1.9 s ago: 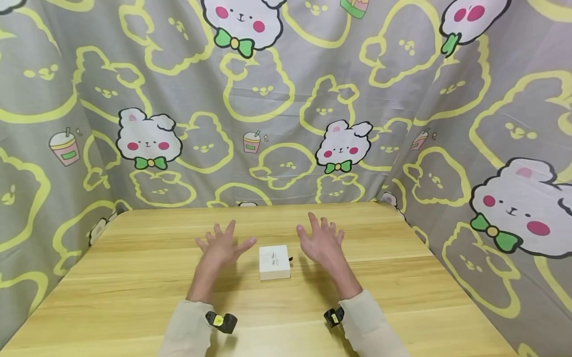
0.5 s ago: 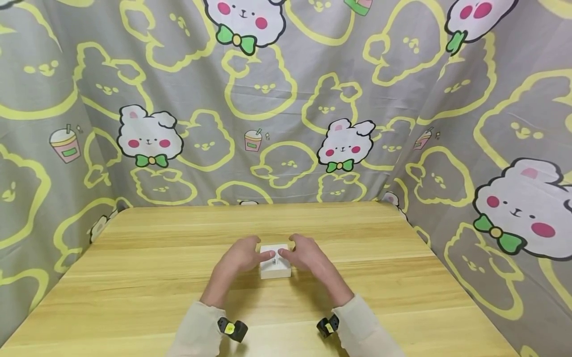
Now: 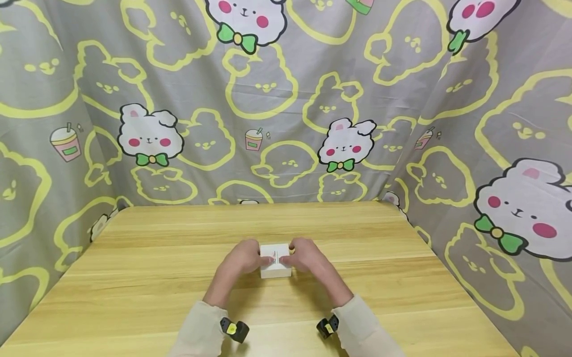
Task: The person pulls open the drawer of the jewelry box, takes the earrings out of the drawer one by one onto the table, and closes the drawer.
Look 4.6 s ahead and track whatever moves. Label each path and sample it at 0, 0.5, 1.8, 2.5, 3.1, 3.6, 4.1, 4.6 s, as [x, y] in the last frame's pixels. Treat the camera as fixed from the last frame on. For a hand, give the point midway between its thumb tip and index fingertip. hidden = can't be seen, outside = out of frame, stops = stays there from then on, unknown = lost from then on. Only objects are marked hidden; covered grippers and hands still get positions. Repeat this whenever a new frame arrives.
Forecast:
left hand: [266, 265] [267, 266] [270, 259] [276, 243] [281, 248] stops

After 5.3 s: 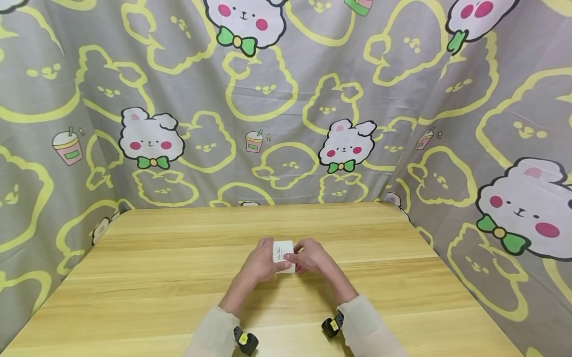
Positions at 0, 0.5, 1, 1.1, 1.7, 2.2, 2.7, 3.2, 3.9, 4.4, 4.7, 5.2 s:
right hand: [289, 259] [289, 259] [288, 257] [289, 257] [294, 256] [296, 259] [296, 258] [297, 258] [301, 257] [303, 257] [305, 257] [307, 257]

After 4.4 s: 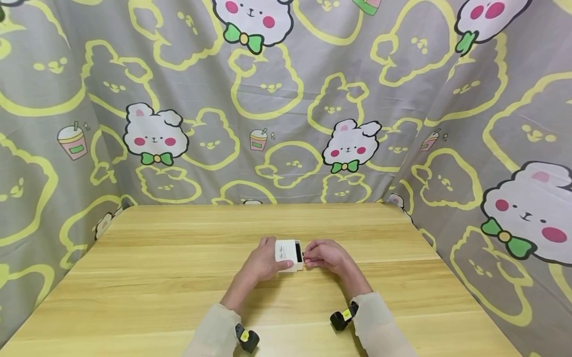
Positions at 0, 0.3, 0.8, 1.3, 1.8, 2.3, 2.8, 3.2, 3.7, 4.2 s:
right hand: [305, 257] [307, 256] [310, 256] [311, 256] [313, 256] [314, 256] [314, 255] [314, 256] [314, 255] [317, 248]

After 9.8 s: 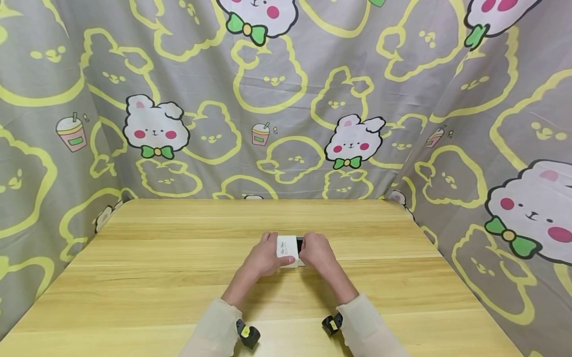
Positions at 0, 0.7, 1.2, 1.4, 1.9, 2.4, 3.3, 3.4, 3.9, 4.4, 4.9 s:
small stud earring: hidden hidden hidden [301, 249] [301, 249] [301, 248] [313, 240] [316, 239] [327, 237] [336, 236] [344, 235]
right hand: [307, 257] [306, 256] [306, 256] [307, 256] [305, 256] [305, 254] [315, 243] [318, 242] [329, 237] [338, 236] [346, 235]

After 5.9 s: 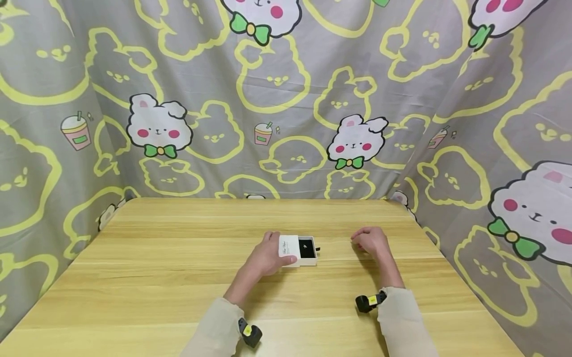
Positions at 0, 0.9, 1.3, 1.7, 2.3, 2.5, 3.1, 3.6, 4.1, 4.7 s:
right hand: [355, 242] [354, 243] [353, 243] [353, 243] [352, 239] [352, 237] [344, 229] [331, 230] [316, 235] [307, 242]

